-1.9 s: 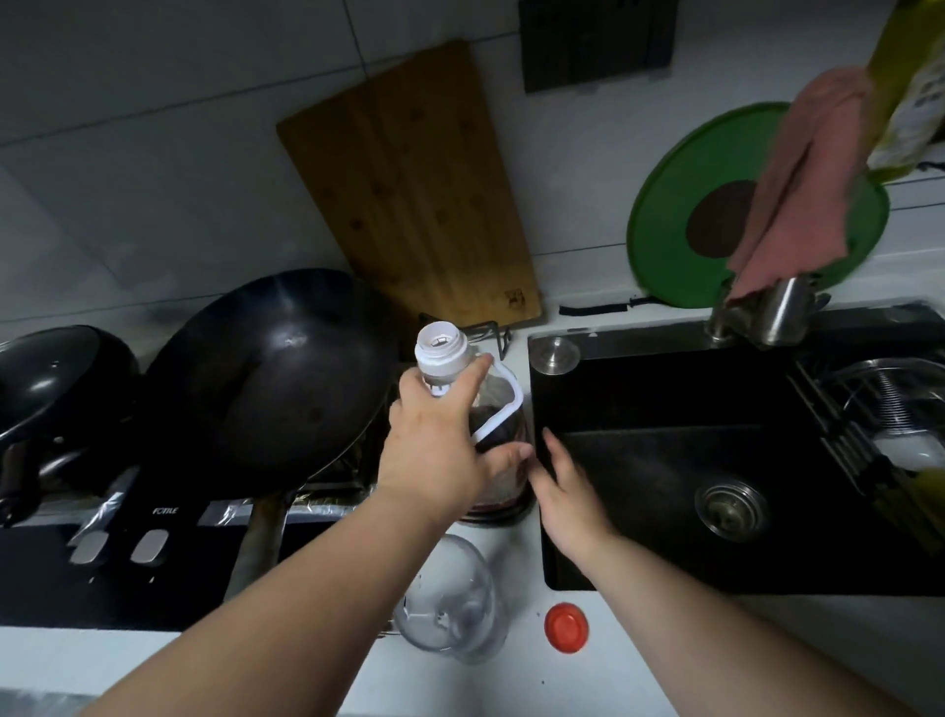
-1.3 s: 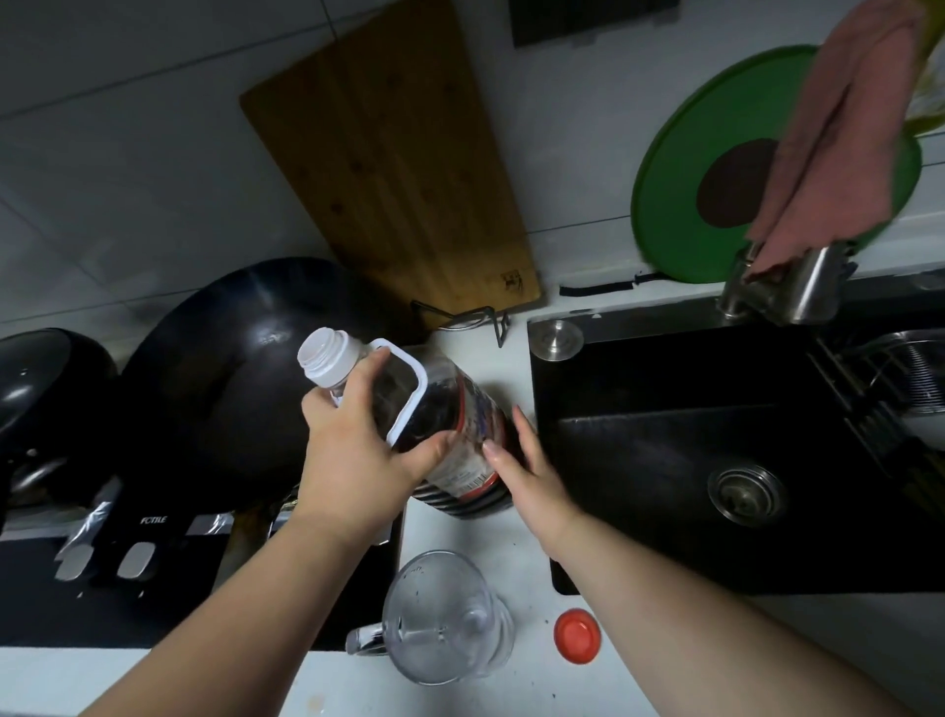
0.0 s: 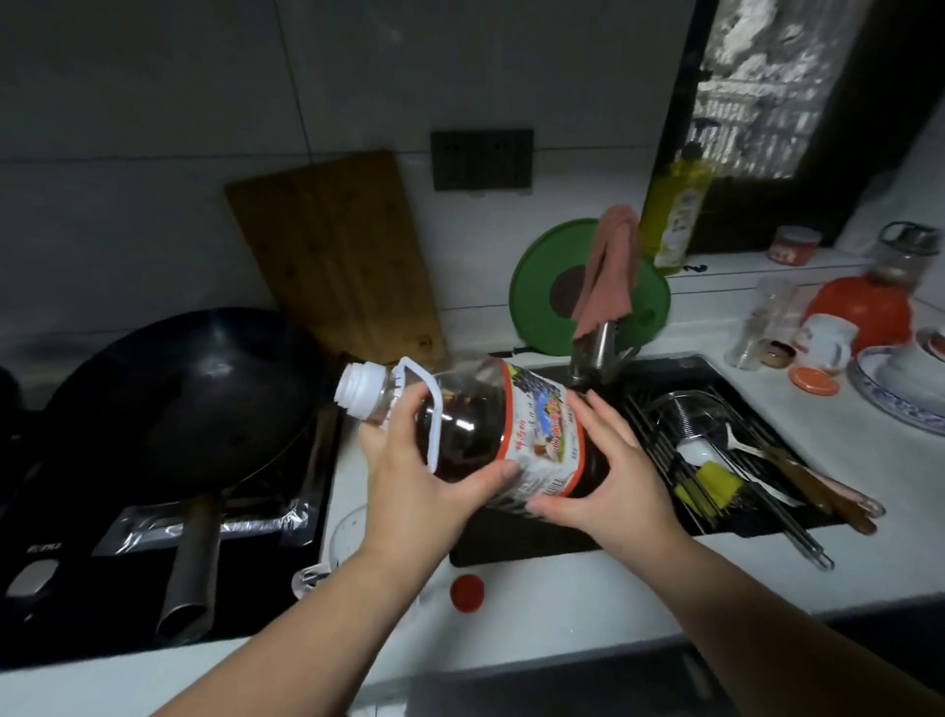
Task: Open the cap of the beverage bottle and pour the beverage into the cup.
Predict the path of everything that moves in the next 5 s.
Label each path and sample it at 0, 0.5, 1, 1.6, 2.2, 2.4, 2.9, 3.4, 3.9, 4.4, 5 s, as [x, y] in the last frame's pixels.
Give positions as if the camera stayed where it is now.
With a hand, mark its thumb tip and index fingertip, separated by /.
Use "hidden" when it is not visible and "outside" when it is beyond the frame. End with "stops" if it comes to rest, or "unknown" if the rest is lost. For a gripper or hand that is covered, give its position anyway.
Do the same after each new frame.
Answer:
large plastic beverage bottle: [487, 429] [578, 496] [593, 538] [562, 529] [561, 525] [565, 526] [561, 522] [564, 525] [559, 517] [544, 513] [540, 518]
left hand: [523, 476]/[446, 385] [619, 538]/[533, 461] [639, 583]/[517, 505] [596, 565]/[481, 498] [591, 553]/[478, 495] [591, 550]/[477, 495] [583, 541]/[470, 493] [587, 546]/[473, 496] [581, 535]/[468, 492] [569, 534]/[454, 491] [563, 535]/[446, 494]
right hand: [528, 508]/[562, 389] [623, 572]/[626, 439] [643, 608]/[632, 470] [613, 592]/[597, 462] [614, 586]/[596, 454] [617, 586]/[599, 452] [616, 579]/[594, 447] [619, 582]/[595, 450] [614, 573]/[590, 442] [599, 570]/[579, 439] [599, 571]/[577, 438]

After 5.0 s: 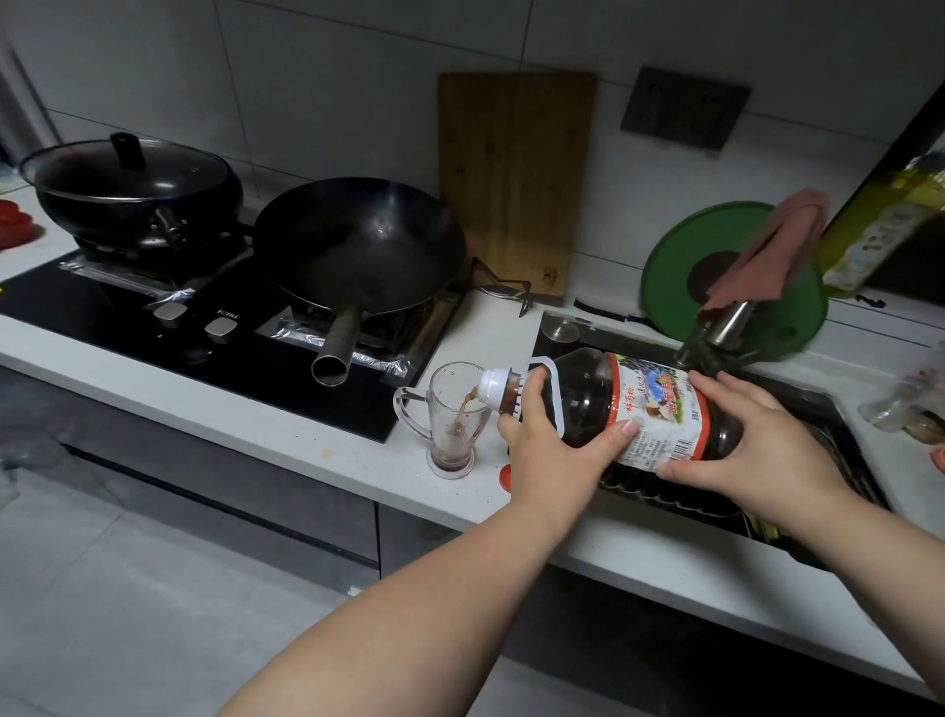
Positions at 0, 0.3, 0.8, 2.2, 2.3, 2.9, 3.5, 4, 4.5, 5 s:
left hand: [638, 425]/[548, 362] [641, 424]/[547, 360] [643, 424]/[551, 362] [643, 417]/[554, 355] [643, 416]/[554, 356] [642, 410]/[551, 350] [645, 404]/[553, 346] stops
right hand: [654, 476]/[682, 367] [656, 471]/[685, 362] [660, 469]/[688, 363] [660, 465]/[688, 361] [660, 466]/[688, 362] [660, 459]/[688, 355] [662, 454]/[691, 349] stops

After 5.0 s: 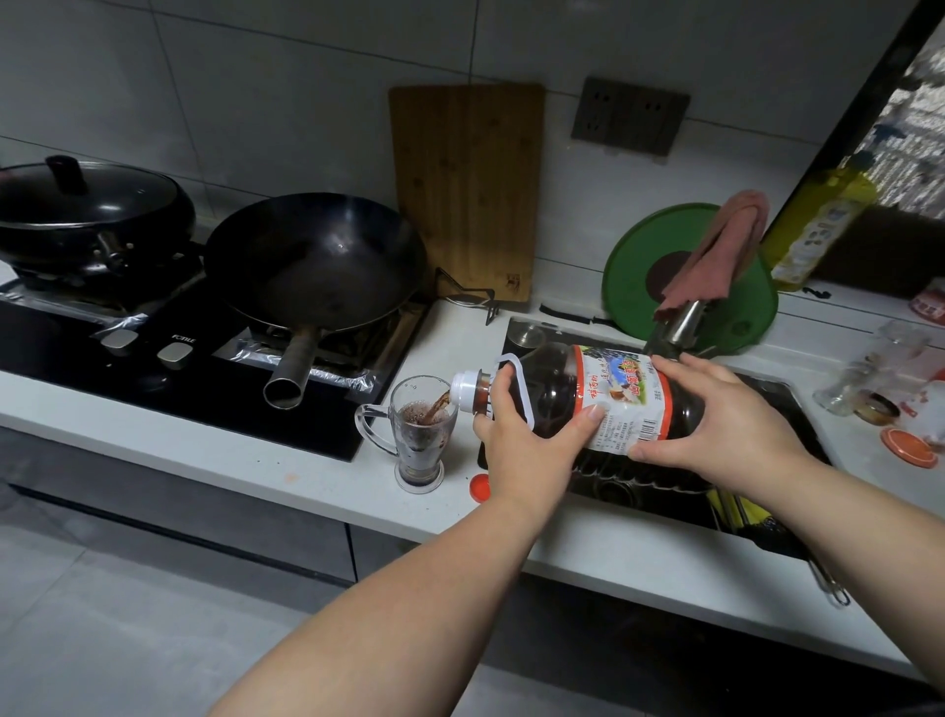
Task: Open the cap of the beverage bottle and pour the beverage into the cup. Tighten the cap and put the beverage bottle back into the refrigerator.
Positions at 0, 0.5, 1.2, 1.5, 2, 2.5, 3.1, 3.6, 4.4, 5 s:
large plastic beverage bottle: [583, 402] [584, 401] [586, 401] [587, 404] [588, 396] [561, 342] [470, 312] [468, 329] [470, 329] [467, 322]
red bottle cap: [480, 486] [480, 486] [480, 486] [480, 486] [480, 486] [480, 486] [480, 486] [480, 486] [511, 416] [502, 242]
left hand: [602, 410]/[513, 357] [603, 409]/[514, 356] [604, 408]/[515, 357] [605, 410]/[517, 359] [606, 399]/[524, 340] [580, 302]/[547, 251] [489, 312]/[496, 259] [477, 344]/[495, 290] stops
right hand: [623, 455]/[646, 349] [624, 453]/[647, 349] [627, 453]/[647, 349] [630, 454]/[650, 349] [620, 454]/[650, 359] [563, 400]/[616, 336] [444, 369]/[505, 331] [448, 397]/[502, 342] [494, 431]/[503, 384] [480, 260]/[477, 208]

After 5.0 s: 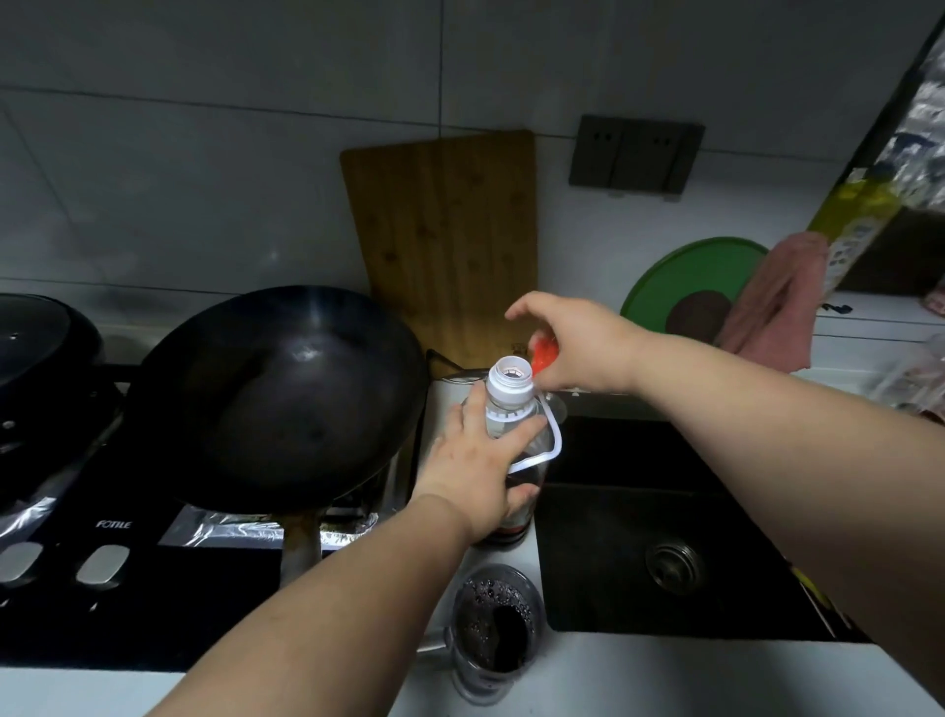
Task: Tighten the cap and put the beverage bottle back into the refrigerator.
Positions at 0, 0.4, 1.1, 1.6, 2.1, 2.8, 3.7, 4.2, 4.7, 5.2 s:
large plastic beverage bottle: [512, 461] [512, 460] [513, 465] [511, 481] [516, 470] [520, 472] [515, 477] [515, 475] stops
red bottle cap: [543, 355] [510, 371] [499, 370] [497, 373] [495, 376] hidden hidden hidden [495, 367] [499, 371]
left hand: [532, 483]/[540, 413] [533, 483]/[539, 412] [532, 481]/[538, 413] [532, 483]/[528, 432] [532, 484]/[541, 415] [532, 487]/[541, 418] [528, 484]/[532, 421] [528, 483]/[529, 426] [526, 483]/[532, 417] [529, 487]/[541, 415]
right hand: [525, 389]/[503, 315] [501, 399]/[485, 366] [501, 382]/[508, 366] [500, 377]/[521, 387] [479, 371]/[505, 365] [475, 363]/[503, 368] [478, 349]/[512, 376] [487, 350]/[513, 372] [477, 360]/[511, 363] [476, 371]/[510, 358]

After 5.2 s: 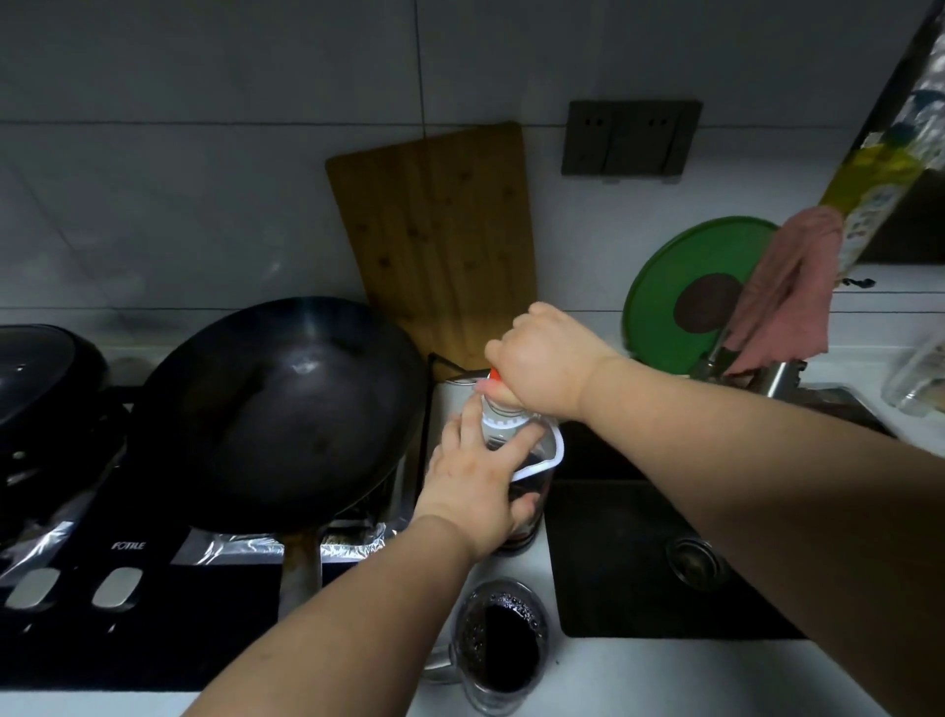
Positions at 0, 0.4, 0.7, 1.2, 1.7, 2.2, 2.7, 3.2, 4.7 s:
large plastic beverage bottle: [520, 476] [517, 484] [515, 479] [504, 475] [509, 492] [679, 430] hidden hidden hidden
red bottle cap: [495, 375] [502, 375] [507, 375] [510, 375] [512, 390] [711, 233] hidden hidden hidden
left hand: [532, 493]/[540, 419] [532, 492]/[532, 428] [531, 499]/[539, 418] [563, 410]/[530, 392] [551, 426]/[530, 387] [797, 311]/[738, 221] unknown
right hand: [468, 378]/[505, 361] [468, 353]/[510, 379] [486, 397]/[519, 359] [509, 466]/[543, 409] [505, 448]/[524, 352] [670, 369]/[743, 167] unknown

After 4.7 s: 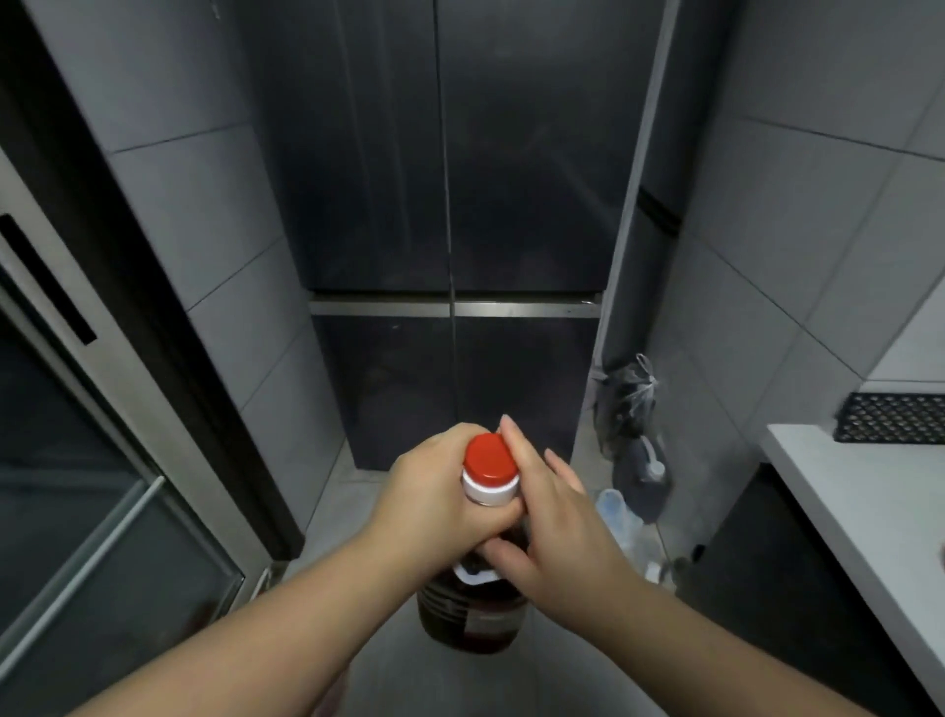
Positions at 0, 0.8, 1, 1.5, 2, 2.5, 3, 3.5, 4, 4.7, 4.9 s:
large plastic beverage bottle: [475, 577] [446, 298] [444, 279] [425, 280] [416, 278] [420, 290] [462, 300] [500, 269] [535, 197] [603, 199] [609, 194]
red bottle cap: [490, 458] [450, 265] [448, 249] [437, 260] [429, 259] [438, 270] [483, 260] [528, 215] [570, 128] [635, 137] [640, 133]
dark gray refrigerator door: [546, 148] [546, 148] [546, 148] [546, 148] [510, 197] [514, 195] [529, 158] [628, 135] [673, 59] [713, 52] [713, 52]
left hand: [532, 496]/[506, 460] [472, 275]/[459, 261] [469, 258]/[455, 249] [446, 268]/[443, 255] [438, 271]/[436, 255] [444, 284]/[446, 266] [490, 283]/[489, 258] [540, 245]/[537, 216] [580, 157]/[580, 127] [648, 161]/[649, 134] [654, 155]/[655, 127]
right hand: [474, 540]/[496, 413] [444, 297]/[443, 248] [444, 277]/[443, 229] [468, 252]/[464, 283] [471, 250]/[472, 282] [481, 266]/[480, 294] [503, 261]/[515, 225] [582, 274]/[611, 218] [604, 152]/[612, 92] [676, 186]/[684, 124] [679, 173]/[681, 125]

